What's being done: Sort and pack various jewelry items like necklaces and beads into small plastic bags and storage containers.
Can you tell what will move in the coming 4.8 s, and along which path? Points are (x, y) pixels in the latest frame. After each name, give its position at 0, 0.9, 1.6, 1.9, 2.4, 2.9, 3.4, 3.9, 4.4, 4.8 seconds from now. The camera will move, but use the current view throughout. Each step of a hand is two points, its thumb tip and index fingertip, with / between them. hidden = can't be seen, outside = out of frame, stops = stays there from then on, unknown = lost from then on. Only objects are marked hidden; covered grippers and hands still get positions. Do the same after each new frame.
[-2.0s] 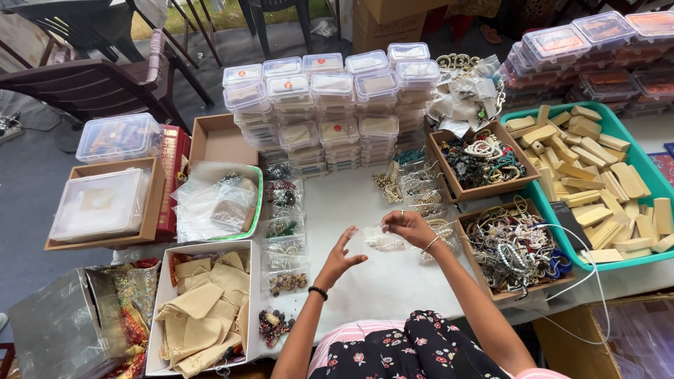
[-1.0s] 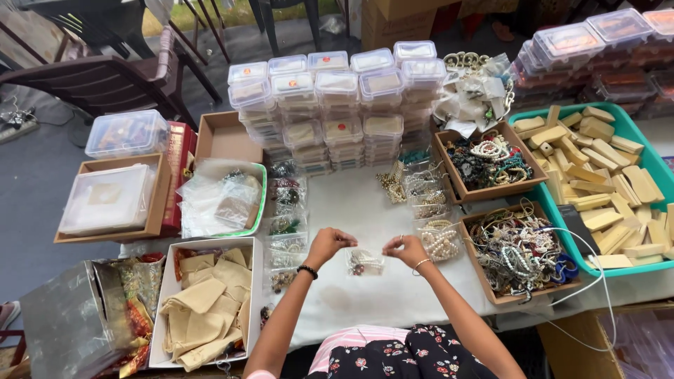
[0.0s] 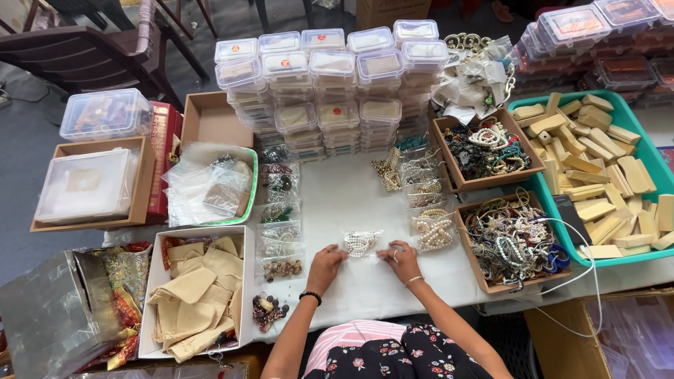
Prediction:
small clear bag of white pearls: (361, 245) (370, 262) (437, 254) (447, 251) (441, 252) stops
long pearl and gold bead necklace: (388, 172) (388, 172) (388, 172) (397, 170) (381, 211) (375, 207) (388, 186) (420, 174) (397, 212) (409, 229)
left hand: (343, 259)/(346, 257) (353, 251)/(339, 243) (405, 233)/(412, 224) (402, 198)/(405, 179) (382, 211)/(377, 204) (338, 213)/(343, 202) (311, 143)/(320, 140) (324, 179)/(328, 187) (378, 174)/(370, 175) (375, 201)/(376, 206)
right hand: (382, 259)/(378, 255) (384, 259)/(373, 253) (456, 237)/(445, 230) (467, 238)/(457, 222) (406, 220)/(400, 204) (407, 176)/(403, 183) (450, 172)/(447, 172) (532, 128)/(548, 108) (410, 190)/(390, 201) (380, 217)/(373, 222)

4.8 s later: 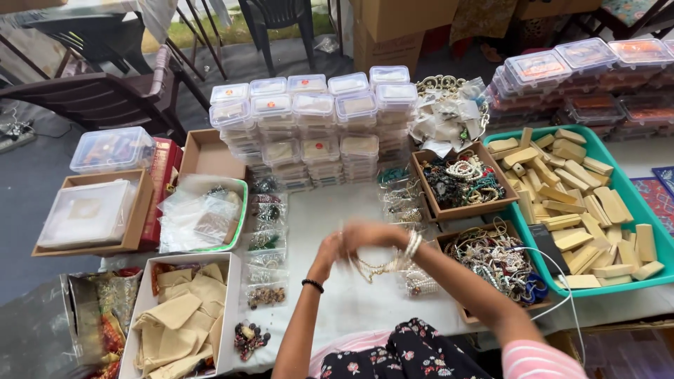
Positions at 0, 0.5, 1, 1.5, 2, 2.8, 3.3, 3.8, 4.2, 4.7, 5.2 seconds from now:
long pearl and gold bead necklace: (377, 261) (350, 261) (345, 275) (357, 201) (358, 212) (305, 223) (294, 184) (282, 170) (308, 181) (285, 162) (278, 226)
left hand: (346, 234)/(348, 239) (284, 247)/(288, 246) (315, 236)/(315, 227) (322, 182)/(328, 192) (319, 195)/(316, 200) (296, 204)/(302, 210) (216, 183)/(224, 183) (262, 144)/(264, 127) (267, 152)/(240, 145) (223, 182)/(229, 199) (274, 193)/(284, 204)
right hand: (342, 249)/(336, 255) (385, 238)/(372, 242) (383, 242)/(359, 238) (394, 180)/(384, 182) (397, 164)/(403, 175) (312, 215)/(305, 192) (303, 123)/(306, 138) (230, 129)/(230, 129) (245, 112)/(229, 99) (301, 114)/(311, 98) (272, 210)/(263, 188)

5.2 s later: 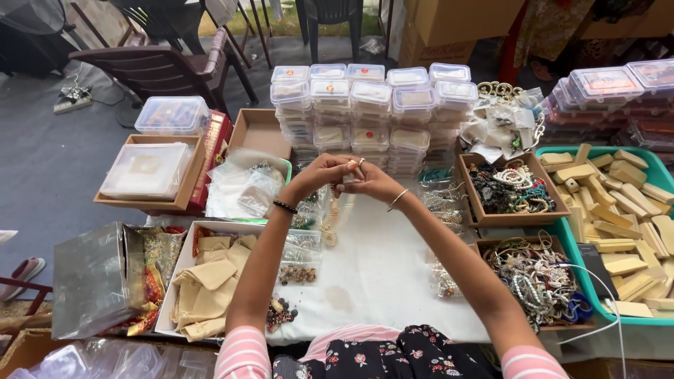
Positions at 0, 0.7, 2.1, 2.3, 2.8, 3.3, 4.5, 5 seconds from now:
long pearl and gold bead necklace: (333, 205) (367, 164) (373, 227) (365, 242) (361, 250) (362, 244) (363, 204) (365, 226)
left hand: (350, 167)/(354, 180) (321, 145)/(324, 148) (369, 292)/(377, 283) (361, 315)/(360, 309) (358, 260)/(354, 257) (342, 260)/(337, 240) (328, 216)/(333, 218) (346, 205)/(357, 211)
right hand: (344, 184)/(336, 162) (423, 133)/(419, 135) (370, 273)/(364, 264) (355, 271)/(351, 269) (367, 246)/(365, 240) (372, 213)/(365, 197) (390, 179)/(390, 165) (373, 215)/(355, 212)

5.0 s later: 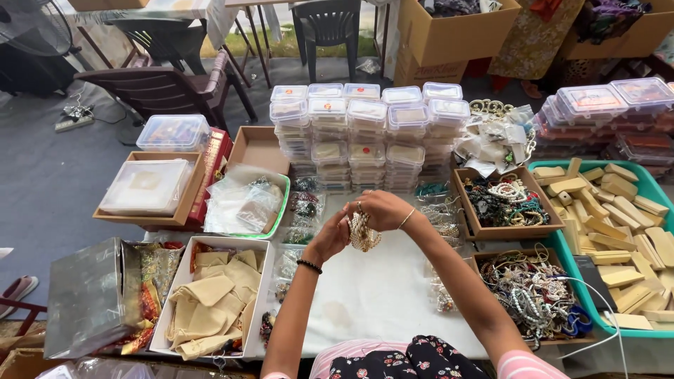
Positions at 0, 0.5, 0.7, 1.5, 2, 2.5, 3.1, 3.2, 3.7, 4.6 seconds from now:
long pearl and gold bead necklace: (362, 230) (361, 232) (359, 228) (360, 240) (364, 237) (397, 261) (384, 274) (385, 274) (403, 254) (403, 256)
small clear plastic bag: hidden hidden hidden hidden hidden (222, 203) (265, 218) (309, 225) (375, 254) (381, 252)
left hand: (343, 211)/(355, 216) (362, 230)/(369, 230) (361, 227)/(369, 224) (355, 240)/(353, 229) (322, 246)/(323, 245) (216, 213)/(204, 218) (269, 229)/(261, 215) (312, 233)/(308, 219) (383, 252)/(366, 252) (387, 269)/(384, 265)
right hand: (369, 219)/(352, 215) (370, 227)/(351, 211) (369, 232)/(354, 208) (366, 241)/(360, 225) (365, 231)/(360, 217) (396, 252)/(397, 241) (389, 262)/(386, 252) (390, 261)/(387, 254) (373, 273)/(384, 260) (391, 262)/(397, 256)

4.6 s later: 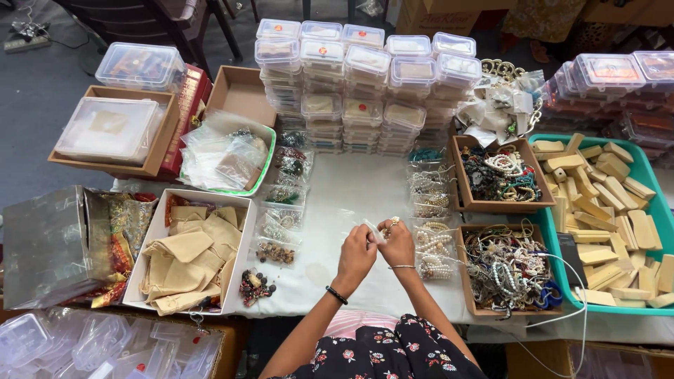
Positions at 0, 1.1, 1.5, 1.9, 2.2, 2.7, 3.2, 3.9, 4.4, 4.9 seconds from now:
long pearl and gold bead necklace: (388, 228) (386, 215) (376, 221) (371, 219) (369, 222) (371, 244) (393, 235) (369, 242) (374, 250) (378, 259)
small clear plastic bag: (364, 223) (365, 231) (361, 239) (358, 237) (360, 234) (358, 235) (366, 241) (369, 250) (373, 253) (376, 261)
left hand: (370, 241)/(367, 237) (380, 260)/(347, 204) (376, 261)/(341, 210) (377, 257)/(346, 209) (369, 242)/(358, 214) (350, 237)/(369, 229) (354, 245)/(356, 247) (356, 259)/(360, 258) (356, 266)/(359, 263) (358, 267)/(359, 265)
right hand: (375, 234)/(381, 229) (388, 200)/(383, 208) (364, 224)/(358, 221) (372, 227)/(358, 208) (368, 229)/(362, 216) (377, 257)/(365, 248) (400, 244)/(395, 229) (385, 253)/(383, 261) (395, 244)/(389, 230) (393, 264)/(386, 251)

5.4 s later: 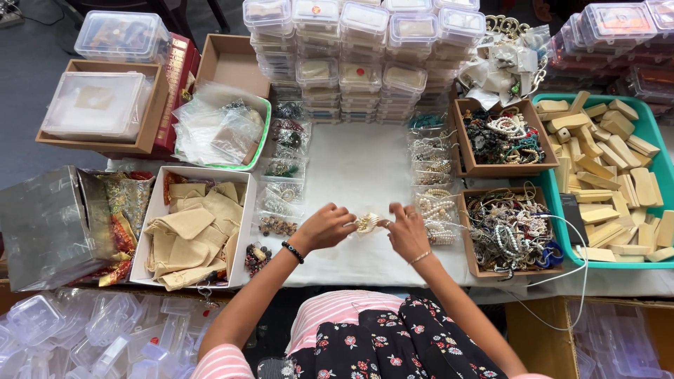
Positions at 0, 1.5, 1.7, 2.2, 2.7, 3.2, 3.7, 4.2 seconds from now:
long pearl and gold bead necklace: (366, 223) (373, 154) (358, 227) (369, 154) (355, 221) (359, 224) (360, 223) (366, 229)
small clear plastic bag: (368, 225) (374, 166) (360, 224) (368, 169) (354, 227) (358, 229) (360, 229) (366, 230)
left hand: (348, 234)/(351, 227) (347, 197)/(346, 196) (346, 210)/(342, 209) (340, 193)/(339, 194) (336, 242)/(336, 241) (345, 250)/(343, 250) (330, 251)/(333, 239) (342, 233)/(342, 228)
right hand: (391, 231)/(380, 221) (390, 198)/(390, 190) (383, 213)/(387, 211) (390, 195)/(389, 188) (360, 209)/(357, 201) (344, 196)/(347, 196) (393, 249)/(387, 238) (389, 230)/(390, 225)

